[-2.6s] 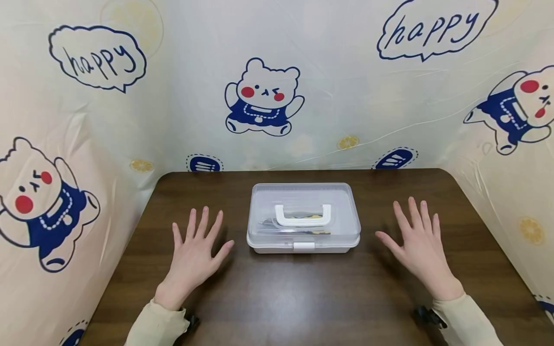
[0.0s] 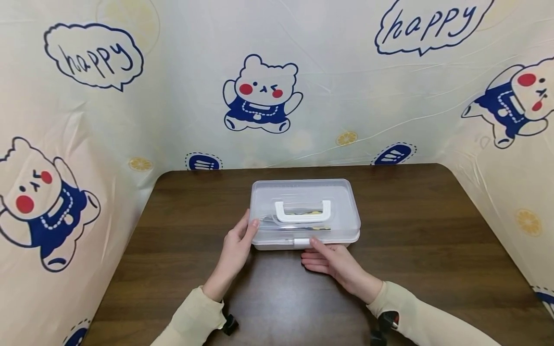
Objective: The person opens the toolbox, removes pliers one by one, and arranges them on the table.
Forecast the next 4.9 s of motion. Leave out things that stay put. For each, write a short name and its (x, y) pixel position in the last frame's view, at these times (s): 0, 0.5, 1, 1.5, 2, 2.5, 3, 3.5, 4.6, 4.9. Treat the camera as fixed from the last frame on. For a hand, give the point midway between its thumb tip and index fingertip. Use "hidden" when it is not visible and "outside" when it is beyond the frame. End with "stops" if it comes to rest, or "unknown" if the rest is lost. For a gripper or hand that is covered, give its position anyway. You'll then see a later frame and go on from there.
right hand: (301, 247) (300, 248) (300, 252) (306, 269) (304, 263) (306, 260) (330, 260) (350, 242) (349, 228) (351, 219)

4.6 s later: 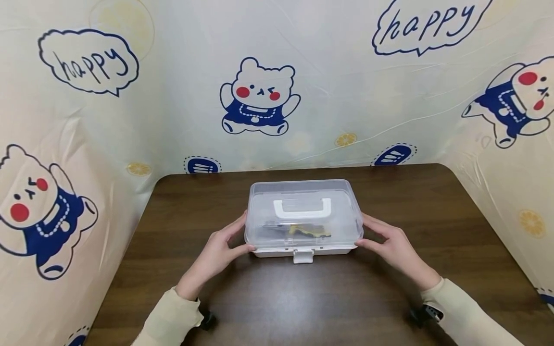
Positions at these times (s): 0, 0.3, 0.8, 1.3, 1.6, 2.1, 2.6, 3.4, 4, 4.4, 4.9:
left hand: (244, 230) (242, 222) (239, 208) (236, 188) (235, 180) (239, 187) (244, 200) (244, 202) (243, 218) (243, 229) (243, 229)
right hand: (349, 230) (351, 221) (353, 207) (352, 183) (352, 173) (349, 173) (341, 184) (335, 190) (342, 200) (346, 216) (344, 220)

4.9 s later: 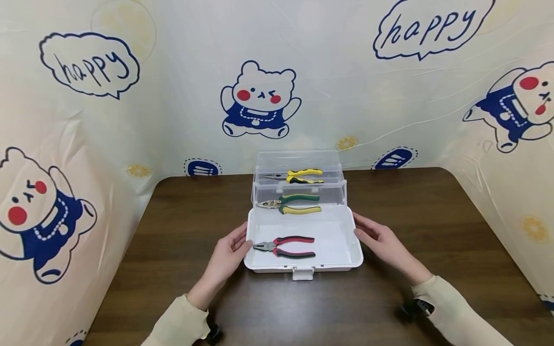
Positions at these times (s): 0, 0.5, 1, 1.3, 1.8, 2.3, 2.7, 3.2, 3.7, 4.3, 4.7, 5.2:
yellow and black needle-nose pliers: (293, 177) (293, 177) (293, 177) (293, 177) (293, 177) (293, 177) (293, 177) (295, 176) (298, 175) (298, 167) (310, 168) (333, 172)
right hand: (345, 223) (347, 219) (342, 201) (334, 193) (314, 179) (300, 172) (292, 172) (288, 178) (288, 178) (289, 171) (299, 171) (322, 176)

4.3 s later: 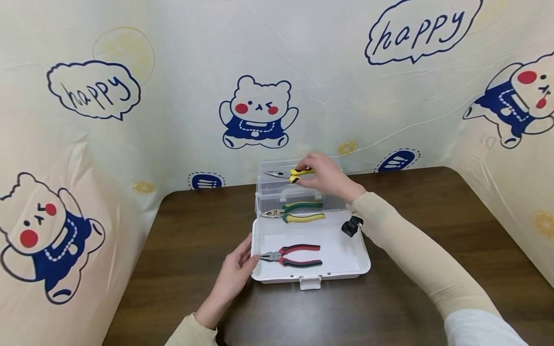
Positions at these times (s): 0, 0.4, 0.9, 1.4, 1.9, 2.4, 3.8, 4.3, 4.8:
yellow and black needle-nose pliers: (296, 175) (307, 175) (331, 179) (355, 185) (381, 190) (403, 198) (434, 210) stops
right hand: (290, 178) (300, 178) (323, 182) (349, 186) (378, 192) (400, 201) (431, 210) stops

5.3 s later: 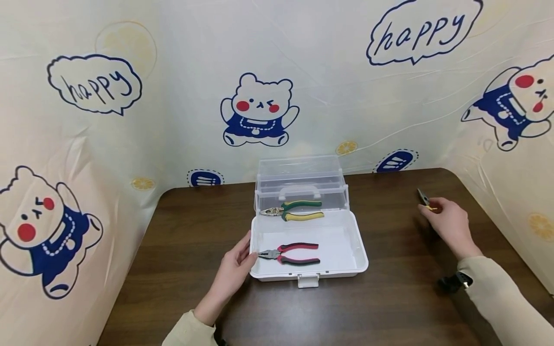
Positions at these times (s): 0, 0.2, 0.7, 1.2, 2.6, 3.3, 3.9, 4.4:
right hand: (417, 204) (408, 201) (389, 196) (367, 195) (300, 210) (293, 212) stops

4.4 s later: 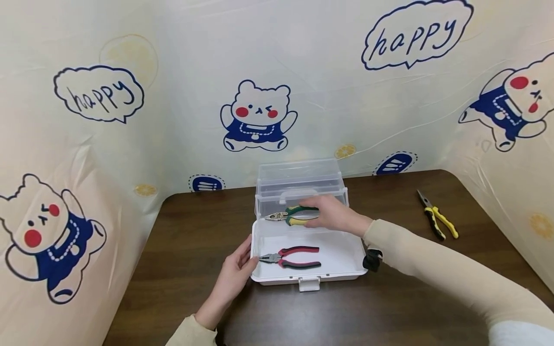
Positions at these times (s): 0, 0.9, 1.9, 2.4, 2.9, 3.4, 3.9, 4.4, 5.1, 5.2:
green and yellow combination pliers: (293, 216) (337, 211) (389, 210) (398, 212) (399, 212) (404, 213) (405, 213) (405, 213) (400, 206) (400, 206)
right hand: (294, 216) (340, 214) (388, 216) (397, 220) (399, 221) (403, 222) (404, 222) (405, 221) (379, 221) (375, 222)

